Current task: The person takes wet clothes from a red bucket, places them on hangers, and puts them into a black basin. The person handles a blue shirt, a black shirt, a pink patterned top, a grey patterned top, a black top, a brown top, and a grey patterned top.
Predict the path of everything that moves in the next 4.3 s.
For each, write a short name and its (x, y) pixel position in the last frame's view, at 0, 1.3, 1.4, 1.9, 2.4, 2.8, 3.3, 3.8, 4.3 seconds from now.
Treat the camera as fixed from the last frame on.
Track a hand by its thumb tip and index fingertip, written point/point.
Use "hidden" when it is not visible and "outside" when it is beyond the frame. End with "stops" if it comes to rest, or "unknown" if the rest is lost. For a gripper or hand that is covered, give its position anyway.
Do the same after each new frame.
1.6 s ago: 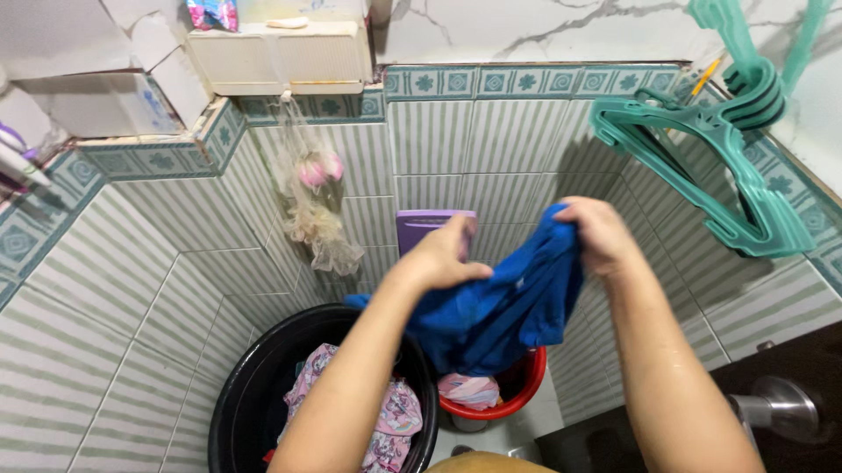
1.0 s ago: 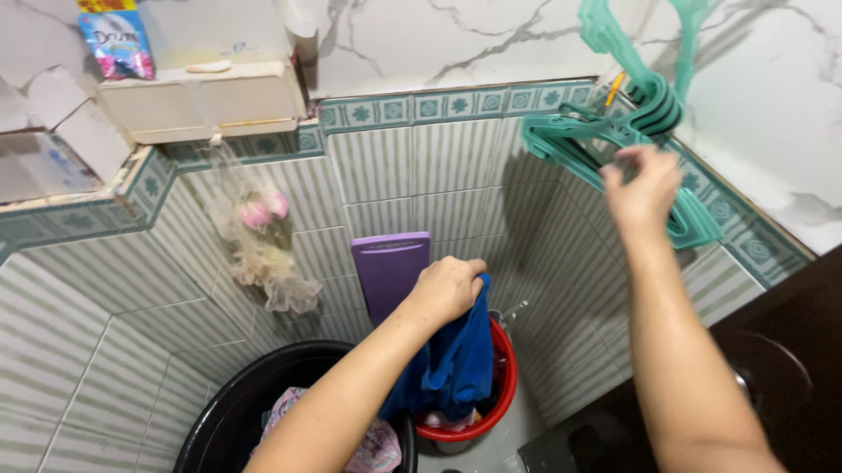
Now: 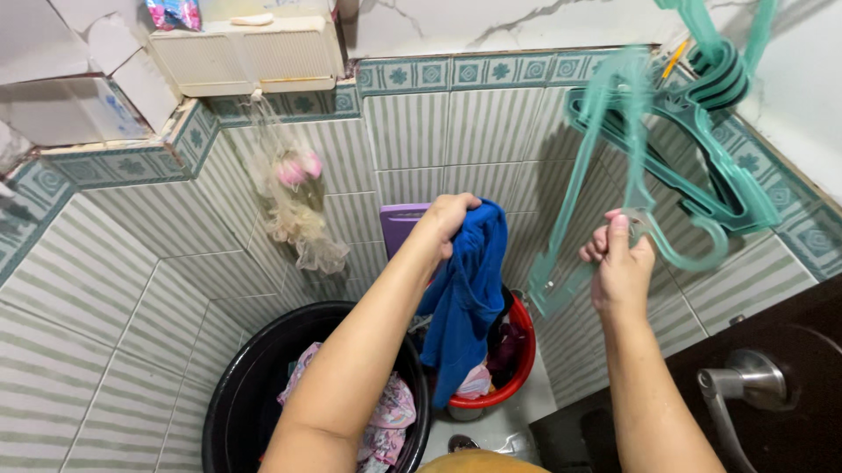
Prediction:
blue T-shirt: (467, 296) (479, 317) (476, 316) (444, 279) (463, 269) (490, 243) (447, 218) (304, 323) (310, 413)
teal plastic hanger: (608, 191) (461, 236) (464, 240) (442, 207) (458, 182) (494, 146) (471, 120) (329, 245) (339, 370)
left hand: (477, 200)/(483, 212) (449, 229)/(433, 219) (448, 234)/(432, 216) (419, 205)/(408, 191) (429, 182)/(411, 145) (420, 258)/(383, 233) (357, 221)/(379, 213) (213, 329)/(233, 313) (241, 390)/(232, 400)
right hand: (623, 213)/(612, 217) (459, 242)/(461, 233) (461, 241)/(461, 232) (509, 216)/(508, 203) (524, 206)/(532, 195) (566, 177)/(561, 174) (542, 149)/(528, 160) (393, 285)/(381, 287) (369, 412)/(361, 403)

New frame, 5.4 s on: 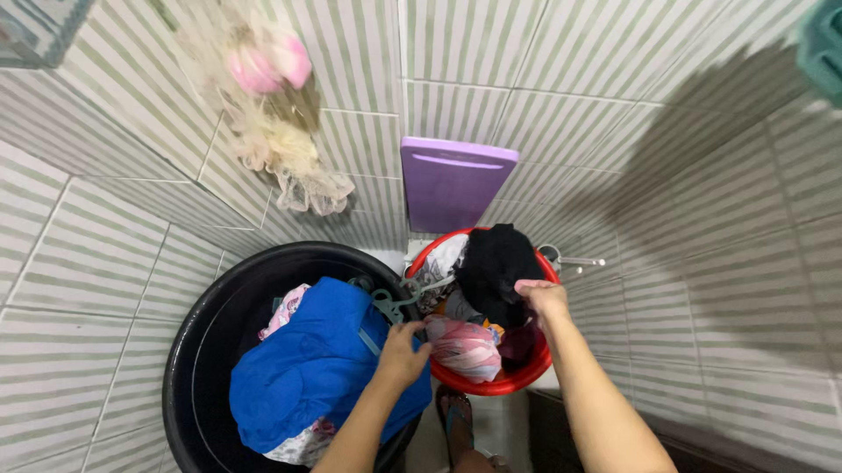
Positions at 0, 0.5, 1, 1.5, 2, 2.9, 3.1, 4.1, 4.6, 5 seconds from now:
black shorts: (497, 269) (569, 340) outside outside (653, 424) outside outside (584, 430) outside (612, 443)
teal plastic hanger: hidden hidden hidden hidden hidden outside outside (805, 344) (774, 369) (743, 385)
left hand: (429, 346)/(421, 322) (520, 292)/(514, 277) (596, 303)/(582, 280) (489, 283)/(492, 260) (422, 172)/(437, 151) (778, 269)/(751, 232) (733, 240)/(684, 211) (497, 67)/(483, 51) (570, 381)/(546, 327) (576, 299)/(557, 266)
right hand: (517, 287)/(517, 283) (609, 276)/(609, 254) (761, 277)/(761, 269) outside (840, 337)/(810, 290) outside outside (804, 330)/(775, 303) (711, 324)/(714, 281) (725, 352)/(820, 315)

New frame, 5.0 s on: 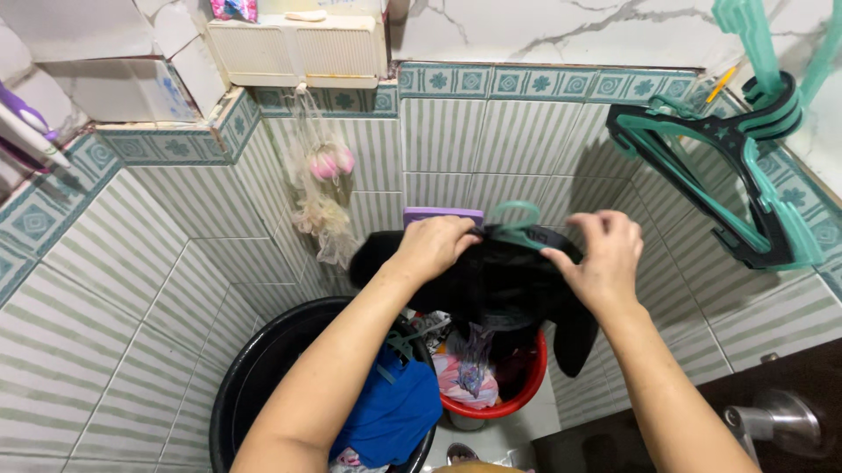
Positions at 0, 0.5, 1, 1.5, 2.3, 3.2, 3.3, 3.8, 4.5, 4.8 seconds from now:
black shorts: (493, 282) (469, 290) (477, 260) (368, 315) (346, 381) (341, 390) stops
teal plastic hanger: (516, 234) (486, 205) (487, 200) (354, 280) (407, 340) stops
small purple patterned garment: (474, 361) (474, 361) (474, 361) (474, 361) (474, 361) (486, 284) (491, 283) (494, 300) hidden hidden
pink patterned garment: (463, 381) (463, 381) (463, 381) (463, 381) (463, 381) (469, 366) (469, 370) (479, 352) (500, 296) (519, 322)
left hand: (479, 240)/(471, 231) (453, 228)/(441, 220) (434, 233)/(414, 174) (361, 315)/(319, 258) (405, 399)/(387, 353) (475, 384)/(468, 352) (481, 393)/(478, 355) (484, 350)/(477, 332) (457, 317)/(485, 333) (466, 292)/(503, 297)
right hand: (547, 255)/(568, 228) (560, 266)/(559, 252) (518, 235)/(513, 218) (382, 328)/(381, 309) (410, 378)/(406, 369) (523, 318)/(525, 309) (527, 311)/(529, 303) (505, 337)/(512, 312) (499, 271)/(511, 269) (546, 283)/(538, 292)

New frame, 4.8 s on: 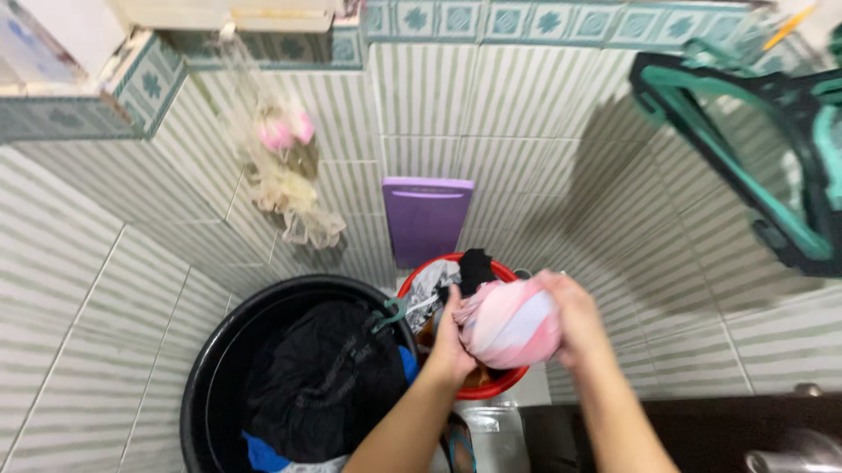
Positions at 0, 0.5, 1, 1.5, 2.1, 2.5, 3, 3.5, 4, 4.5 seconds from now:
pink patterned garment: (510, 322) (554, 291) (526, 320) (612, 357) (536, 429) (565, 367) (515, 287) (502, 307) (498, 295) (491, 333)
left hand: (451, 285)/(493, 290) (517, 254)/(542, 251) (456, 265)/(525, 271) (655, 443)/(682, 423) outside (580, 424)/(591, 397) (457, 202)/(493, 198) (528, 229)/(522, 221) (407, 166)/(389, 176) (472, 200)/(483, 180)
right hand: (544, 278)/(534, 287) (624, 294)/(566, 257) (533, 316)/(543, 293) (581, 258)/(572, 255) (505, 394)/(513, 385) (585, 316)/(572, 318) (562, 283)/(558, 252) (591, 170)/(557, 186) (713, 207)/(713, 206) (560, 346)/(532, 332)

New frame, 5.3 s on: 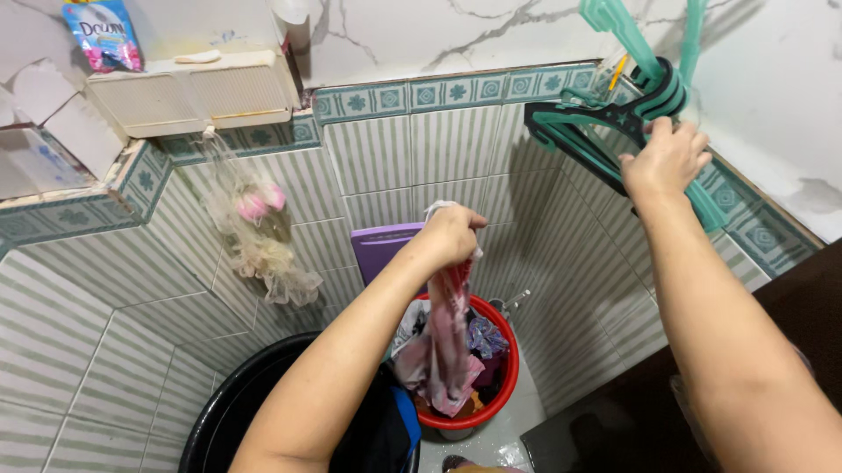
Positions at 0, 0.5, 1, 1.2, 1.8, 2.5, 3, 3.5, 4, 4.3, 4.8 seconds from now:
pink patterned garment: (445, 335) (444, 323) (437, 327) (432, 284) (453, 315) (436, 328) (434, 320) (447, 292) (447, 194) (465, 203) (412, 199)
black plastic hanger: (608, 142) (577, 192) (530, 176) (464, 201) (442, 252) (466, 256) (429, 246) (445, 216) (465, 120) (473, 117) (438, 129)
left hand: (472, 247)/(480, 221) (458, 217)/(469, 207) (466, 204)/(483, 195) (379, 173)/(386, 160) (409, 233)/(411, 213) (429, 256)/(422, 253) (390, 256)/(388, 255) (369, 226)/(331, 187) (420, 340)/(361, 303) (440, 268)/(420, 260) (345, 252)/(349, 244)
right hand: (628, 157)/(649, 132) (608, 196)/(623, 194) (514, 229)/(508, 220) (507, 219)/(503, 222) (466, 244)/(467, 233) (510, 261)/(516, 235) (520, 260)/(514, 256) (508, 230)/(510, 218) (541, 167)/(535, 162) (559, 157)/(550, 162) (509, 175)/(504, 179)

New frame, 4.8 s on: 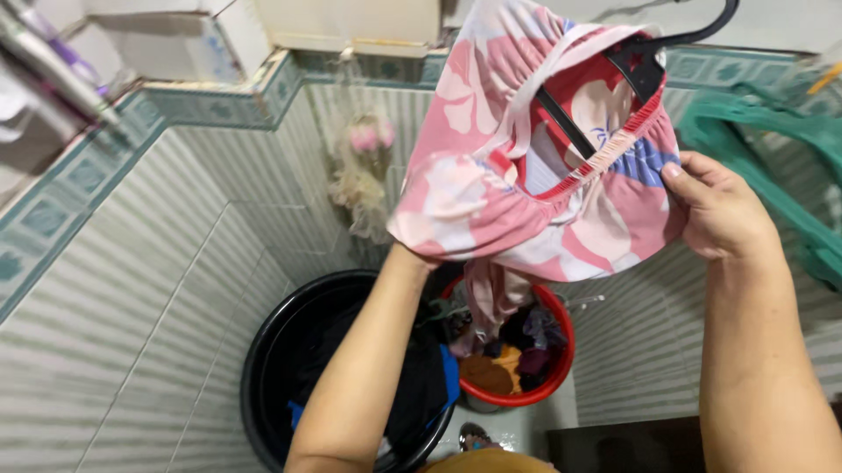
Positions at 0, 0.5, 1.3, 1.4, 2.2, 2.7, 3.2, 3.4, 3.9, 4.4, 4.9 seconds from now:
pink patterned garment: (539, 164) (383, 220) (343, 352) (357, 358) (368, 357) stops
black plastic hanger: (599, 92) (434, 146) (375, 325) (385, 333) (393, 343) stops
grey and white patterned garment: (469, 291) (469, 291) (469, 291) (469, 291) (469, 291) (478, 287) (501, 244) (524, 265) (488, 291) (545, 322) (514, 305)
left hand: (453, 201)/(453, 194) (305, 263)/(307, 255) (309, 393)/(281, 366) (355, 378)/(333, 352) (448, 350)/(446, 339) (443, 356)/(442, 347) (498, 287)/(478, 265) (493, 243)/(494, 245) (492, 228)/(475, 203) (559, 236)/(539, 240) (459, 232)/(446, 225)
right hand: (668, 166)/(658, 168) (496, 212)/(486, 206) (402, 362)/(398, 361) (411, 362)/(408, 360) (470, 316)/(467, 299) (477, 293)/(474, 293) (543, 229)/(539, 228) (581, 211)/(579, 205) (552, 310)/(551, 317) (569, 246)/(565, 255) (623, 302)/(638, 298)

